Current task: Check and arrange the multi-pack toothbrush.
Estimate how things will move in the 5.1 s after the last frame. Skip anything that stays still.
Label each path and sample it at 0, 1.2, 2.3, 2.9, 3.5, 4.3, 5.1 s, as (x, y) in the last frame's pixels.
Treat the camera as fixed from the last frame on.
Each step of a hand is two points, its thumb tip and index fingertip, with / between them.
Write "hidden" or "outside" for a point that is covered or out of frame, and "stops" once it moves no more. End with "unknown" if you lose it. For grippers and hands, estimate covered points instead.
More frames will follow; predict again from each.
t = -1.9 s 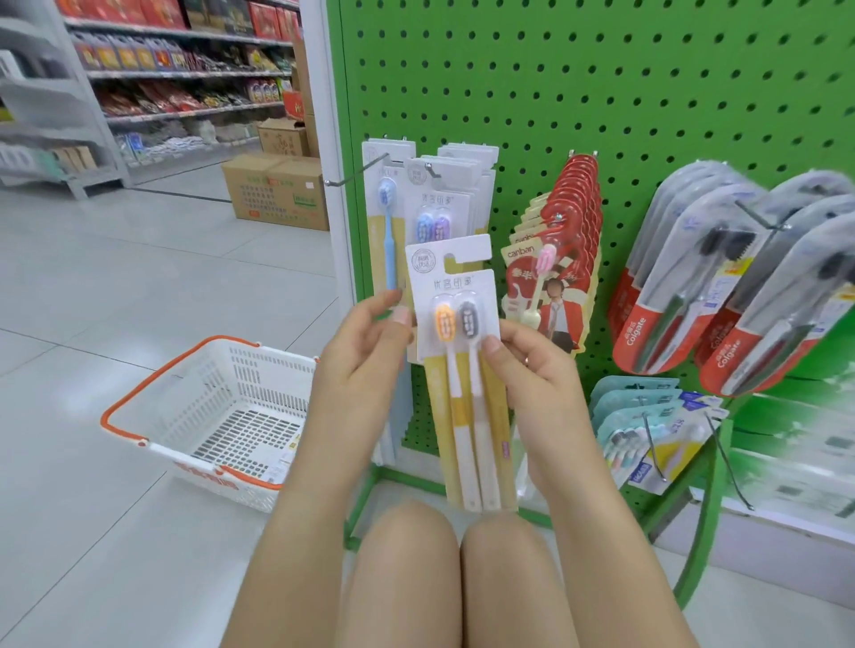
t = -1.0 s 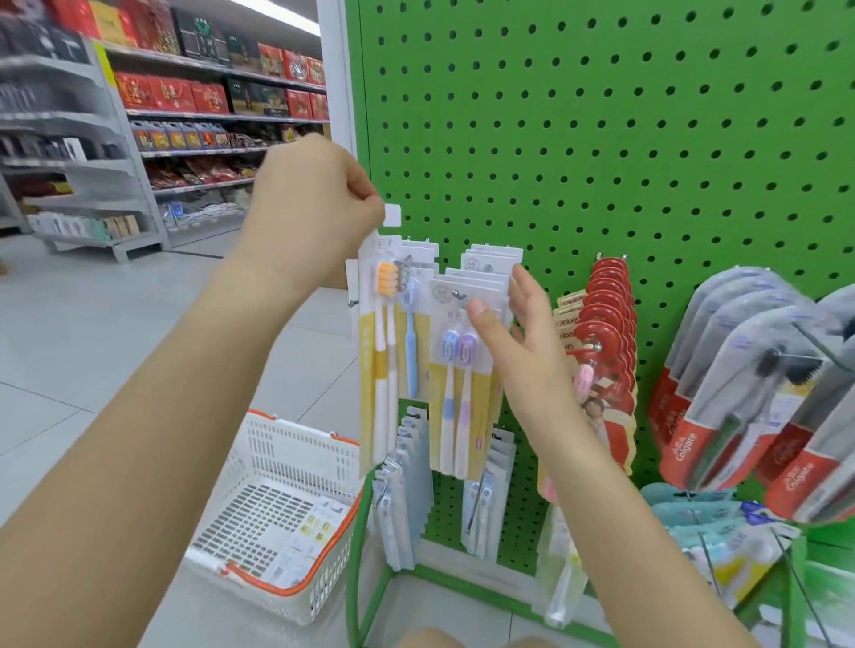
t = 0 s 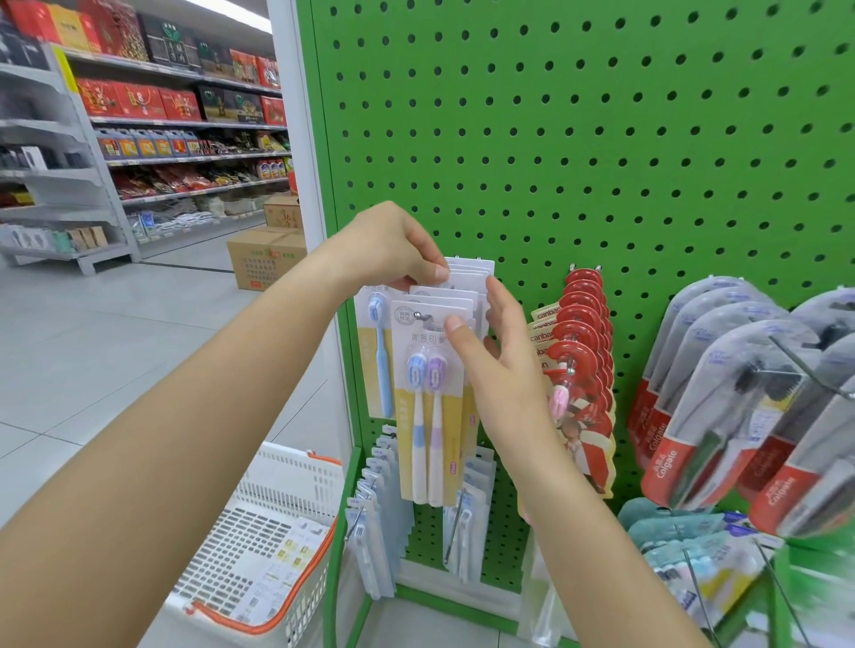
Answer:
orange and gray toothbrush twin pack: hidden (434, 274) (379, 546) outside outside outside outside
left hand: (448, 275)/(447, 272) (426, 264)/(420, 267) (328, 328)/(332, 358) (452, 614)/(469, 632) outside/(452, 640) outside outside
right hand: (443, 311)/(482, 266) (439, 312)/(483, 260) (434, 533)/(444, 474) outside outside outside outside

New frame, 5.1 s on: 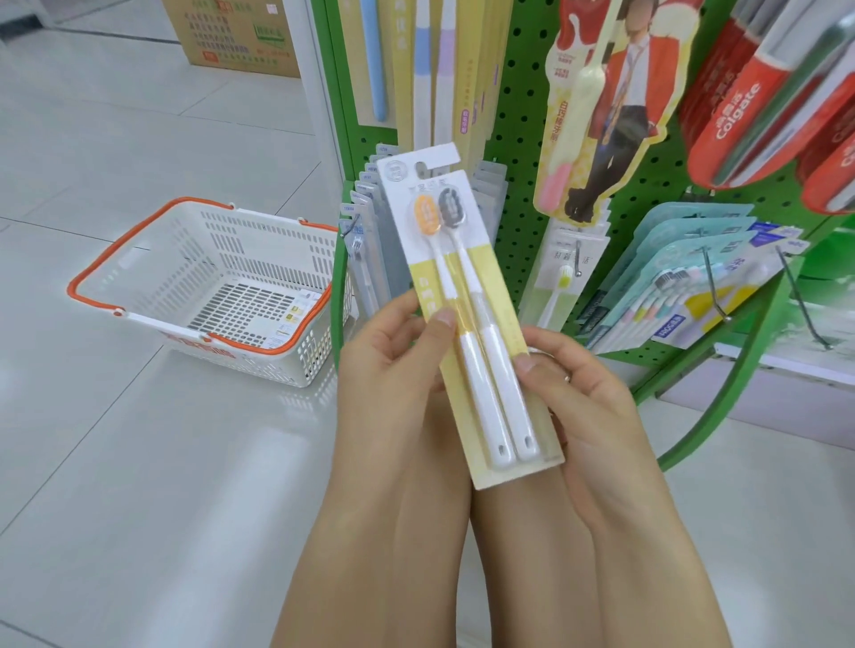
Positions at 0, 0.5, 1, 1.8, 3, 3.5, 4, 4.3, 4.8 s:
orange and gray toothbrush twin pack: (468, 314) (471, 296) (477, 312) (494, 350) (460, 213) (405, 86) outside outside outside
left hand: (451, 315)/(456, 288) (491, 333)/(475, 325) (476, 343)/(497, 325) (508, 350)/(518, 332) (497, 127)/(443, 83) outside outside outside outside
right hand: (515, 360)/(502, 333) (510, 357)/(493, 320) (488, 389)/(505, 321) (522, 356)/(498, 342) (478, 193)/(456, 162) (407, 77)/(377, 52) outside outside outside

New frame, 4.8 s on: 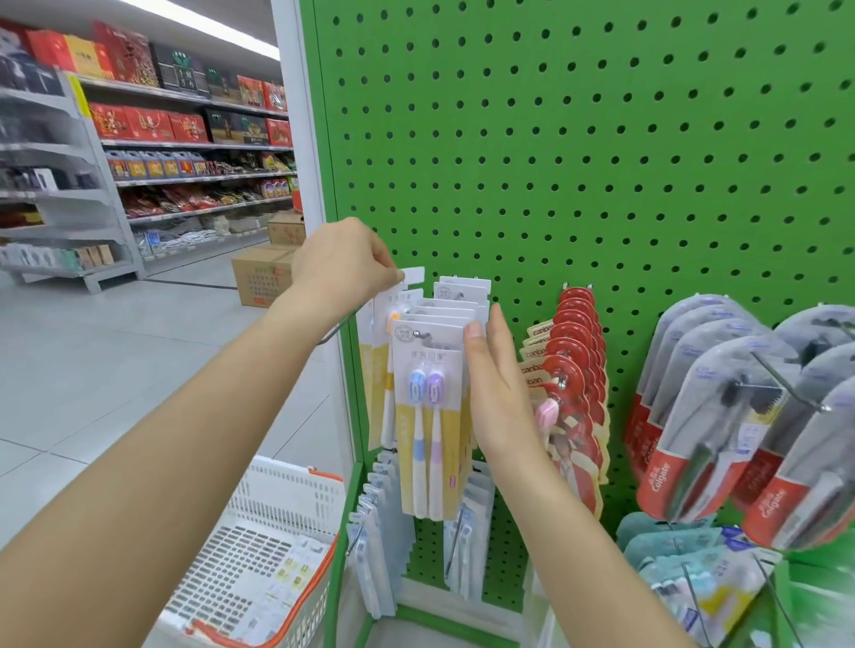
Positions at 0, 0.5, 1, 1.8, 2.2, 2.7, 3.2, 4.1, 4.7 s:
orange and gray toothbrush twin pack: (382, 361) (412, 295) (437, 297) hidden hidden hidden hidden hidden hidden
blue and purple toothbrush twin pack: hidden hidden hidden (449, 287) (384, 376) (354, 453) outside outside outside
left hand: (400, 268)/(395, 274) (427, 277)/(426, 278) (452, 287)/(445, 298) (439, 274)/(437, 280) (373, 282)/(373, 293) (339, 286)/(336, 307) (417, 555)/(408, 533) outside outside
right hand: (470, 319)/(491, 291) (469, 319)/(478, 291) (469, 320)/(477, 292) (467, 328)/(481, 288) (459, 345)/(473, 289) (428, 472)/(435, 407) outside outside outside

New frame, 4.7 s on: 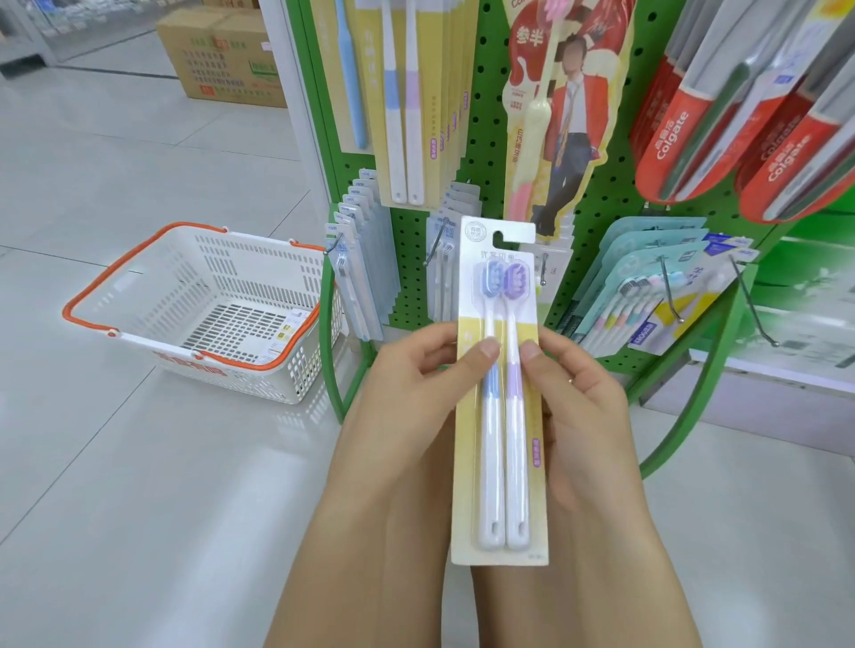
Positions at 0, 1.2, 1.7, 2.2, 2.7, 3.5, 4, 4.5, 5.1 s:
blue and purple toothbrush twin pack: (500, 391) (468, 362) (471, 349) (471, 333) (472, 336) (485, 347) (462, 380) (471, 344) (458, 200)
left hand: (501, 340)/(505, 337) (451, 325)/(468, 319) (453, 336)/(428, 307) (485, 350)/(470, 318) (465, 360)/(482, 335) (503, 419)/(491, 343) (446, 329)/(451, 322) (445, 290)/(440, 274) (475, 153)/(442, 66)
right hand: (516, 349)/(505, 329) (507, 281)/(493, 273) (491, 357)/(473, 338) (484, 351)/(477, 319) (478, 360)/(463, 335) (511, 352)/(499, 344) (490, 377)/(481, 380) (502, 346)/(501, 327) (493, 82)/(455, 111)

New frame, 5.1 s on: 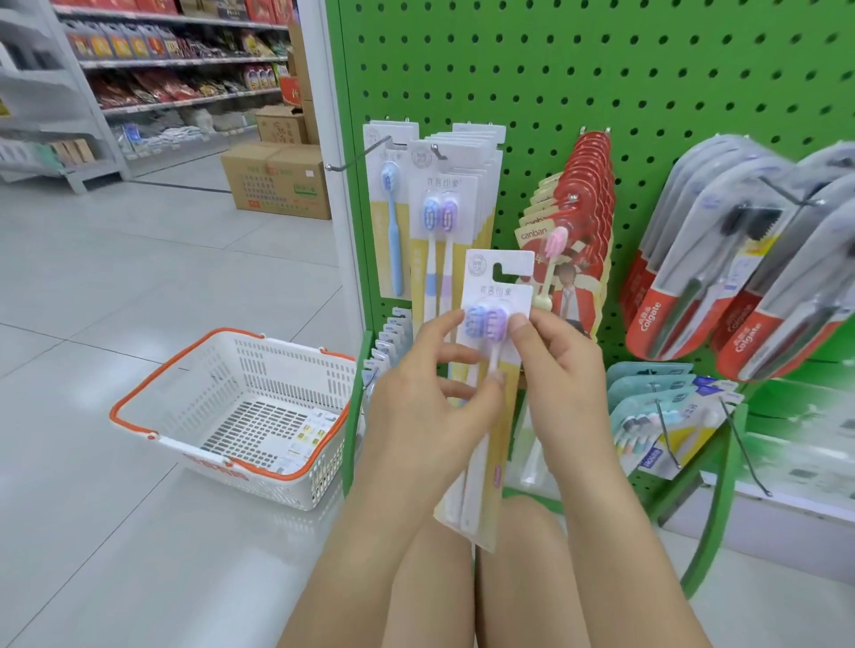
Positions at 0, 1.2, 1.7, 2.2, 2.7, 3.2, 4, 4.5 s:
blue and purple toothbrush twin pack: (486, 394) (394, 198) (424, 138) (459, 135) hidden hidden hidden hidden
blue and purple toothbrush twin pack: hidden hidden (487, 111) (487, 111) (487, 111) (488, 117) (449, 104) (391, 113)
left hand: (499, 365)/(476, 307) (374, 69)/(369, 74) (428, 115)/(418, 113) (454, 125)/(453, 125) (460, 103)/(454, 119) (471, 129)/(459, 126) (439, 99)/(434, 102) outside/(358, 0)
right hand: (511, 312)/(484, 328) (481, 134)/(512, 109) (503, 122)/(505, 122) (505, 123)/(497, 127) (507, 124)/(507, 126) (502, 131)/(508, 125) (484, 131)/(495, 128) (473, 110)/(480, 92)

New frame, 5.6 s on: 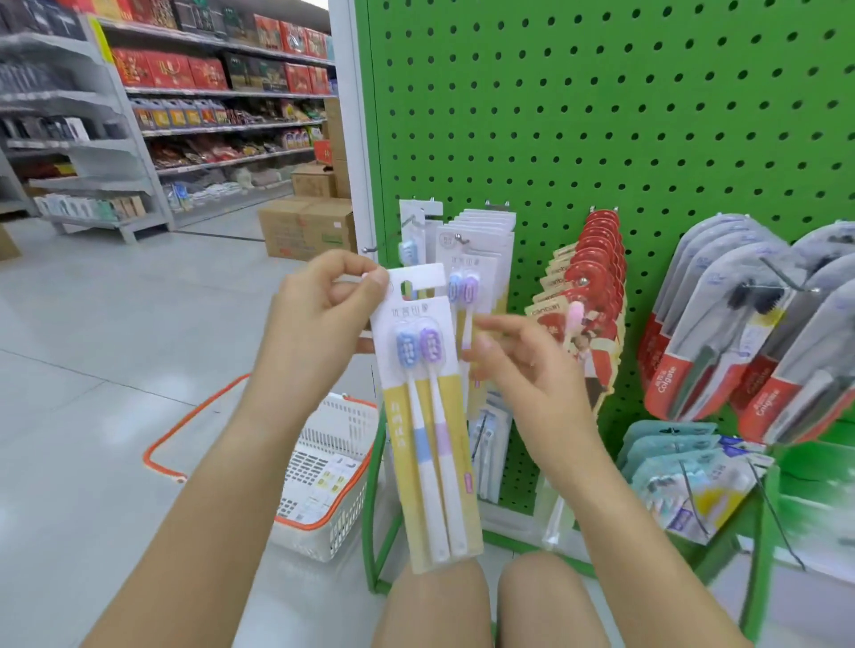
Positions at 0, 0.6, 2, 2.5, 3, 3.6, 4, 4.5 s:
blue and purple toothbrush twin pack: (427, 417) (515, 586) (508, 608) (532, 572) (513, 558) (521, 548) (507, 549) (517, 557)
left hand: (377, 273)/(385, 282) (474, 486)/(483, 485) (471, 509)/(472, 547) (508, 563)/(495, 561) (489, 577)/(500, 573) (514, 581)/(529, 554) (513, 612)/(533, 591) (517, 614)/(525, 581)
right hand: (472, 335)/(467, 325) (517, 533)/(503, 529) (503, 563)/(492, 550) (548, 552)/(528, 553) (541, 594)/(519, 556) (524, 585)/(518, 542) (531, 587)/(524, 558) (525, 597)/(528, 565)

